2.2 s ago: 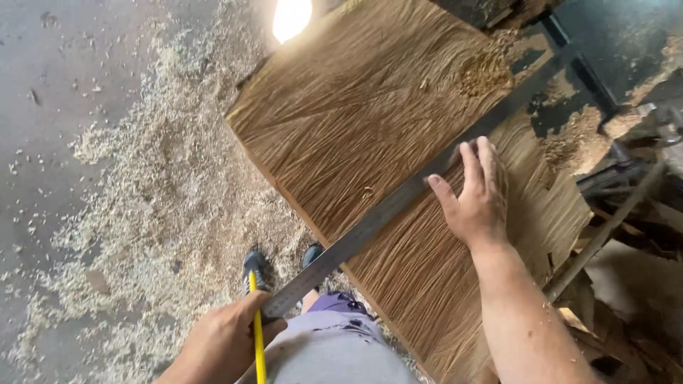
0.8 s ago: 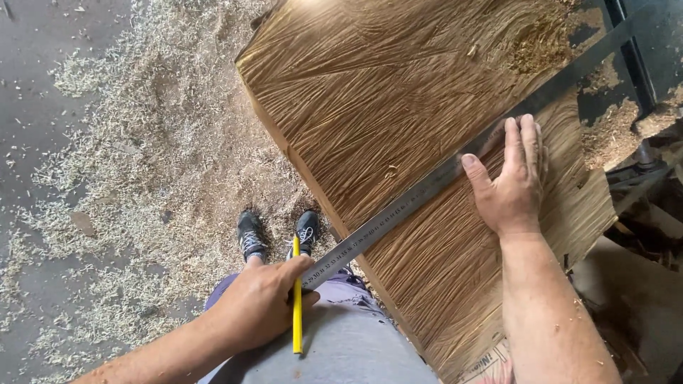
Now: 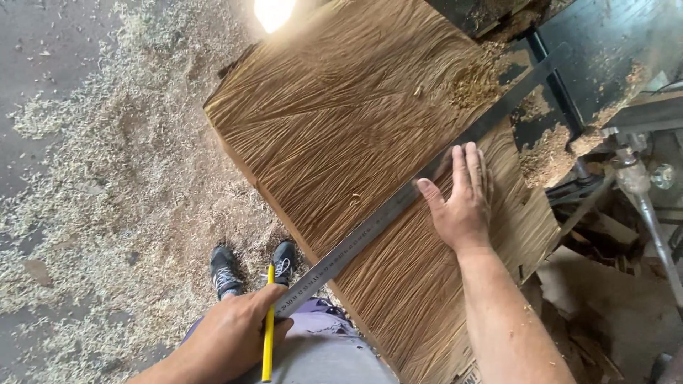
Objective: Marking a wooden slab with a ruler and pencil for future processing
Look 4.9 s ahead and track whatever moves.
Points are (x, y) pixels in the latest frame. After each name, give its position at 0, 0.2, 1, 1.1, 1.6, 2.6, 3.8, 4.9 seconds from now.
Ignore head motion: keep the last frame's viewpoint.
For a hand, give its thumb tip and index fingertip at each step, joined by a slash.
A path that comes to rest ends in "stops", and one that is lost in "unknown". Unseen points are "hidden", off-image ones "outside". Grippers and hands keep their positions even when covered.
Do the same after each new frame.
long steel ruler: (378, 221) (379, 221) (346, 246) (349, 243) (357, 241) (371, 229) (367, 229) (372, 228)
yellow pencil: (269, 323) (270, 321) (179, 365) (176, 372) (180, 380) (239, 335) (253, 335) (248, 333)
left hand: (288, 325)/(285, 301) (290, 325)/(285, 299) (206, 364)/(216, 331) (205, 371)/(214, 338) (210, 381)/(217, 346) (270, 342)/(270, 306) (269, 347)/(273, 313) (269, 347)/(274, 316)

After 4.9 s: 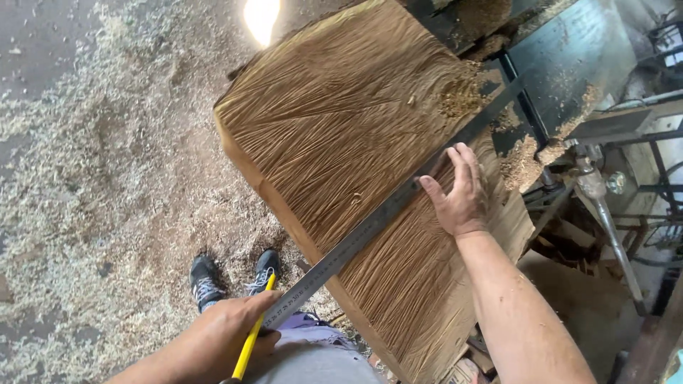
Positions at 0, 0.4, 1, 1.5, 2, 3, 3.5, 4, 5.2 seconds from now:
long steel ruler: (374, 224) (373, 224) (375, 223) (399, 201) (428, 180) (428, 184) (418, 193) (416, 196) (386, 225)
yellow pencil: (254, 329) (252, 329) (257, 296) (413, 171) (476, 117) (487, 97) (477, 112) (470, 130) (411, 185)
left hand: (275, 342)/(279, 311) (279, 341)/(281, 304) (301, 285)/(306, 276) (434, 176)/(423, 180) (488, 129)/(482, 127) (488, 121)/(472, 122) (481, 139)/(460, 143) (481, 146)/(453, 150) (422, 193)/(400, 197)
right hand: (425, 179)/(450, 150) (427, 179)/(452, 150) (433, 181)/(458, 152) (426, 182)/(458, 153) (430, 184)/(464, 152) (429, 186)/(466, 155) (429, 186)/(465, 156) stops

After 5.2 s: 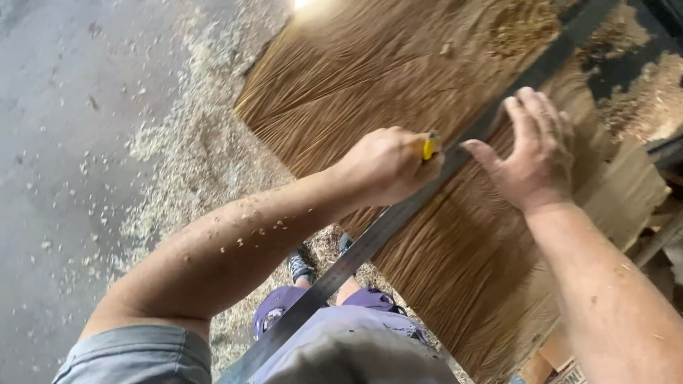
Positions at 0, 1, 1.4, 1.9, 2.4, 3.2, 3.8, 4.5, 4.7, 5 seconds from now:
long steel ruler: (416, 198) (416, 192) (414, 192) (411, 199) (421, 187) (452, 150) (471, 139) (428, 181) (407, 200) (399, 211)
yellow pencil: (429, 149) (386, 205) (364, 213) (352, 232) (381, 206) (517, 53) (545, 16) (381, 174) (282, 277) (270, 316)
left hand: (441, 156)/(420, 164) (394, 200)/(388, 207) (379, 220)/(371, 222) (362, 235)/(349, 245) (395, 209)/(388, 208) (529, 67)/(526, 57) (568, 20)/(558, 22) (405, 188)/(391, 183) (302, 275)/(286, 292) (303, 326)/(297, 307)
right hand: (470, 145)/(510, 99) (436, 162)/(504, 95) (435, 164)/(503, 97) (435, 166)/(503, 97) (439, 162)/(503, 99) (440, 163)/(508, 94) (446, 159)/(509, 95) (447, 164)/(506, 102) (443, 161)/(509, 96) (436, 167)/(503, 99)

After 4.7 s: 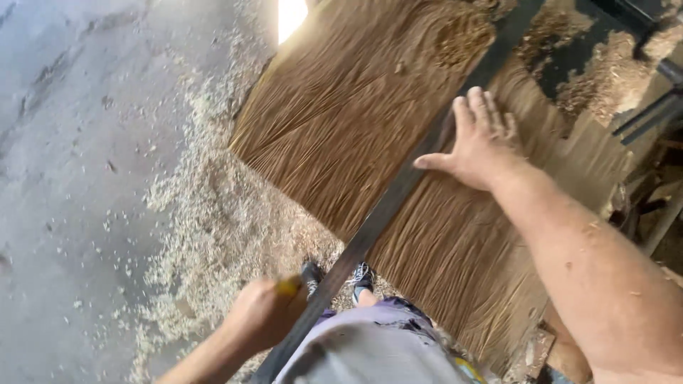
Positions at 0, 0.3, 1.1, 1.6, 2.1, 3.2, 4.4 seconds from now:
long steel ruler: (390, 202) (381, 211) (299, 182) (252, 201) (279, 218) (254, 224) (271, 218)
yellow pencil: (287, 288) (282, 327) (191, 347) (90, 374) (96, 369) (79, 370) (82, 364)
left hand: (304, 284)/(293, 302) (311, 331)/(305, 316) (227, 344)/(222, 329) (136, 374)/(123, 364) (138, 375)/(135, 354) (121, 377)/(113, 361) (113, 377)/(118, 361)
right hand: (412, 162)/(461, 97) (405, 167)/(454, 101) (401, 210)/(429, 171) (282, 359)/(299, 323) outside/(305, 381) outside (292, 329)/(338, 297)

